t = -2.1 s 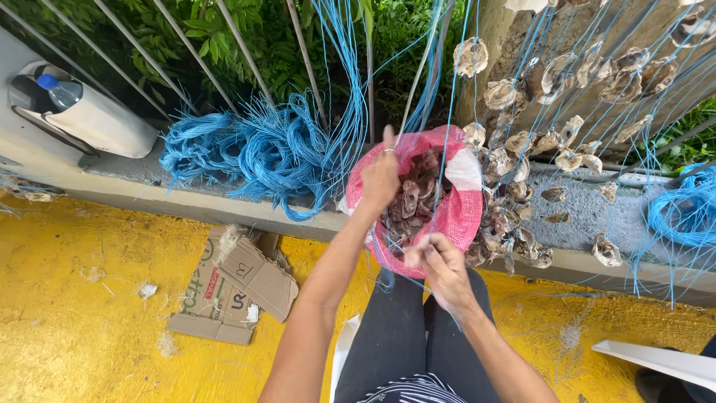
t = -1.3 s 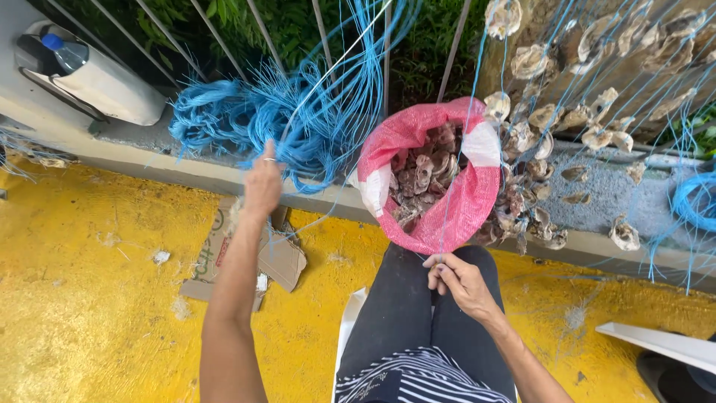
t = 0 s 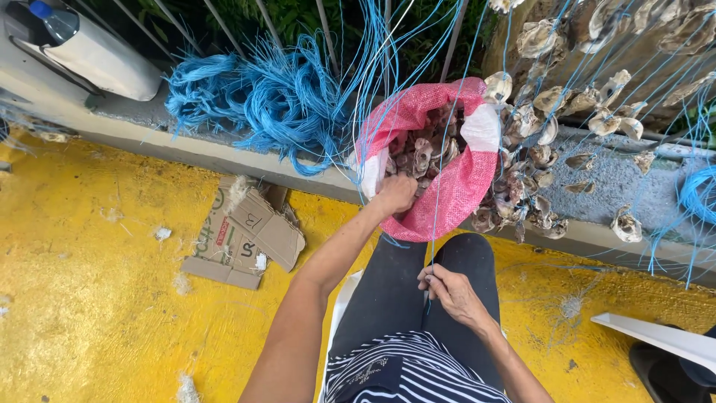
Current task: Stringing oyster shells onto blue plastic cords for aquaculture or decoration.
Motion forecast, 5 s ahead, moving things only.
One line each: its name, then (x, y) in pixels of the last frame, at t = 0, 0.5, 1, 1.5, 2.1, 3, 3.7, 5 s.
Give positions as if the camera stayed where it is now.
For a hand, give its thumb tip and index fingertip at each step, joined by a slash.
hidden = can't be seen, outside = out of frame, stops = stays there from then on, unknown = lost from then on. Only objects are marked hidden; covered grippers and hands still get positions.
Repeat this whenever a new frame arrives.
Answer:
blue plastic cord: (441, 162) (495, 182) (504, 156) (453, 134) (519, 182) (435, 213) (444, 139) (466, 59)
white oval oyster shell: hidden hidden (414, 160) (414, 161) (431, 160) (440, 169) (406, 134) (437, 137)
left hand: (412, 195)/(409, 189) (403, 204)/(401, 189) (406, 151)/(404, 145) (406, 141)/(424, 138) (412, 145)/(418, 141) (433, 162)/(444, 143) (406, 117)/(424, 104) (436, 108)/(455, 113)
right hand: (431, 280)/(422, 279) (467, 237)/(455, 232) (462, 196)/(459, 186) (465, 178)/(453, 174) (527, 183)/(510, 174) (476, 172)/(470, 160) (489, 165)/(484, 158) (457, 165)/(452, 150)

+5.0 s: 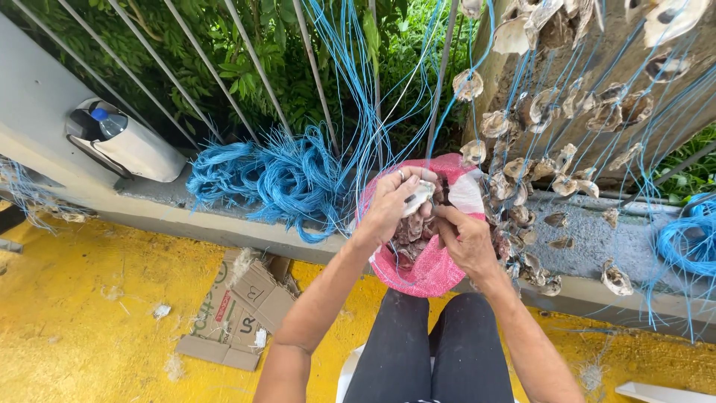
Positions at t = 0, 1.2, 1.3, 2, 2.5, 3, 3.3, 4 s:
blue plastic cord: (436, 140) (454, 76) (455, 75) (443, 89) (444, 79) (455, 49) (449, 59) (446, 54)
white oval oyster shell: (418, 198) (446, 94) (450, 89) (459, 20) (452, 9) outside hidden hidden
left hand: (416, 175)/(432, 179) (449, 74)/(458, 73) (448, 73)/(460, 70) outside outside outside outside outside
right hand: (438, 221)/(433, 210) (459, 111)/(455, 115) (464, 109)/(460, 111) (472, 112)/(471, 93) (491, 18)/(474, 18) outside outside outside

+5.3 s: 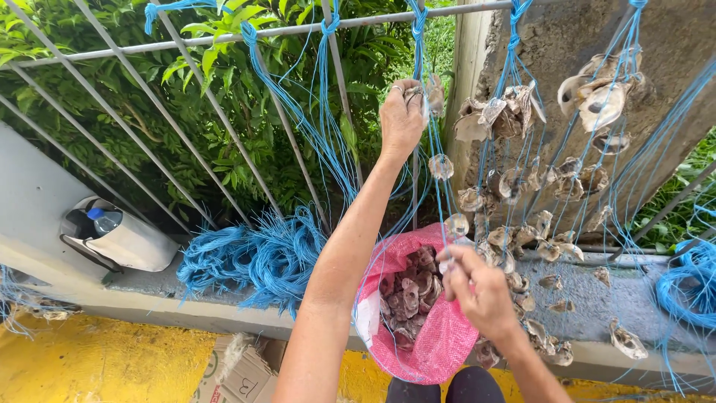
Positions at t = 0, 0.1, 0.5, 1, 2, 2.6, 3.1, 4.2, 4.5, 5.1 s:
blue plastic cord: (440, 201) (441, 209) (434, 208) (433, 224) (429, 240) (435, 249) (440, 279) (465, 307) (465, 297) (457, 293)
white oval oyster shell: (421, 101) (422, 100) (399, 65) (412, 72) (419, 82) hidden hidden hidden hidden hidden
left hand: (416, 93)/(415, 84) (417, 95)/(418, 85) (407, 75)/(407, 64) (418, 71)/(420, 59) (431, 80)/(425, 77) (411, 162)/(410, 153) (393, 276)/(391, 271) (420, 267)/(417, 267) (416, 260)/(412, 244) (426, 266)/(412, 243)
right hand: (456, 266)/(443, 258) (455, 283)/(442, 269) (464, 309)/(454, 289) (450, 332)/(439, 324) (438, 334)/(428, 327) (448, 337)/(438, 329) (452, 373)/(447, 369) (478, 350)/(471, 346) (473, 340)/(467, 337) (463, 336)/(459, 333)

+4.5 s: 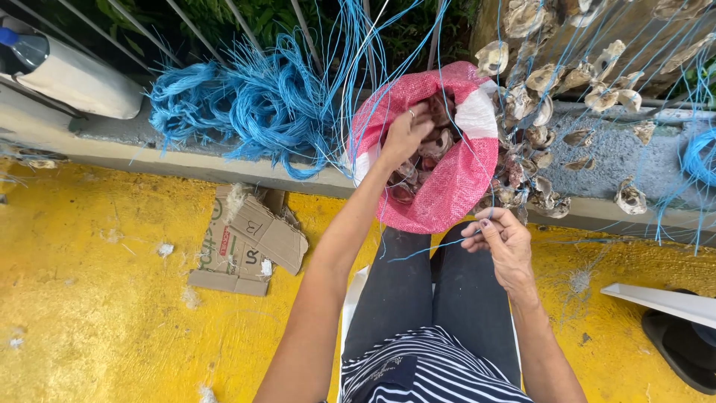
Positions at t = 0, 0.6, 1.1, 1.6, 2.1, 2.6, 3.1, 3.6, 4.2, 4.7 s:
blue plastic cord: (484, 174) (476, 169) (466, 173) (455, 170) (459, 163) (465, 150) (465, 147) (517, 144) (522, 150) (543, 160)
grey-brown oyster shell: hidden (439, 107) (429, 128) (429, 128) (429, 128) (429, 128) hidden hidden hidden hidden
small pearly oyster shell: hidden hidden hidden hidden hidden (426, 147) (442, 153) (425, 143) (421, 141) (417, 147)
left hand: (429, 125)/(426, 104) (440, 134)/(426, 103) (404, 187)/(399, 175) (416, 133)/(408, 100) (394, 179)/(396, 175) (413, 142)/(416, 153) (436, 159)/(434, 145) (417, 150)/(425, 128) (409, 146)/(413, 132) (414, 147)/(413, 138)
right hand: (485, 220)/(479, 216) (474, 216)/(469, 211) (465, 215)/(459, 211) (474, 202)/(470, 197) (456, 204)/(451, 201) (473, 175)/(476, 163) (452, 158)/(453, 154) (499, 165)/(488, 164) (496, 183)/(491, 176) (529, 192)/(522, 185)

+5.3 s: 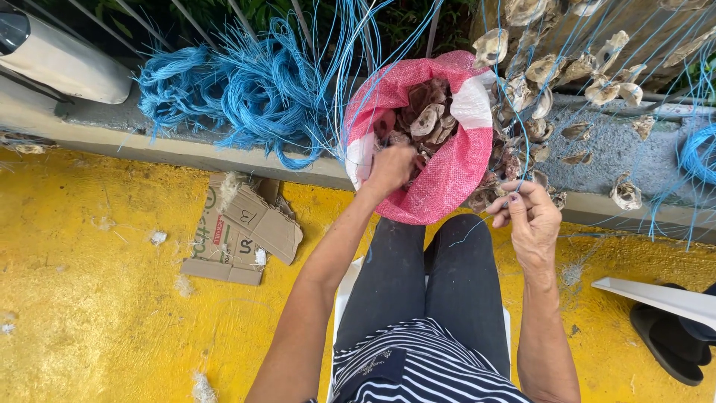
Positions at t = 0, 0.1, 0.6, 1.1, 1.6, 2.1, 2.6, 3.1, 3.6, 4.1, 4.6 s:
blue plastic cord: (527, 151) (517, 150) (497, 149) (500, 149) (499, 148) (485, 146) (483, 148) (481, 148) stops
white ridged oyster shell: hidden hidden hidden (407, 147) (422, 114) (423, 124) stops
left hand: (407, 162)/(408, 161) (402, 172)/(402, 175) (407, 184)/(411, 169) (417, 162)/(414, 156) (416, 127)/(411, 112) (412, 180)/(415, 177) (405, 183)/(404, 175) (397, 184)/(402, 173) (396, 185)/(398, 180) (395, 180)/(395, 179) (384, 174)/(388, 173)
right hand: (514, 194)/(507, 185) (505, 194)/(498, 187) (483, 194)/(475, 190) (490, 191)/(480, 188) (488, 192)/(479, 188) (476, 196)/(469, 191) (474, 196)/(466, 192) (472, 196)/(464, 192) stops

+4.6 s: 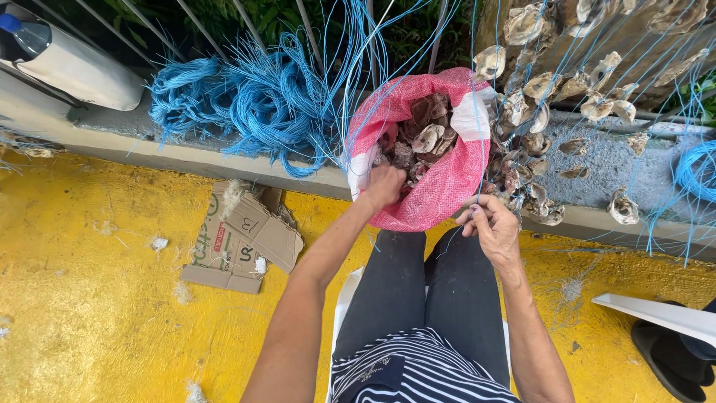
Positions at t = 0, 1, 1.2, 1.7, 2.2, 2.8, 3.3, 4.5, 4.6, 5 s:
white holed oyster shell: hidden hidden hidden hidden (427, 128) (434, 121) (444, 115) stops
left hand: (391, 184)/(396, 183) (385, 184)/(392, 142) (377, 171)/(388, 145) (391, 169)/(391, 150) (435, 122)/(429, 123) (427, 117)/(429, 105) (428, 135)/(435, 124) (411, 148)/(411, 136) (416, 147)/(417, 126) (409, 155)/(411, 145)
right hand: (475, 206)/(466, 202) (465, 195)/(459, 190) (461, 198)/(455, 192) (466, 197)/(459, 193) (474, 200)/(467, 196) (477, 204)/(470, 200) (467, 191)/(460, 186) (463, 195)/(456, 191) stops

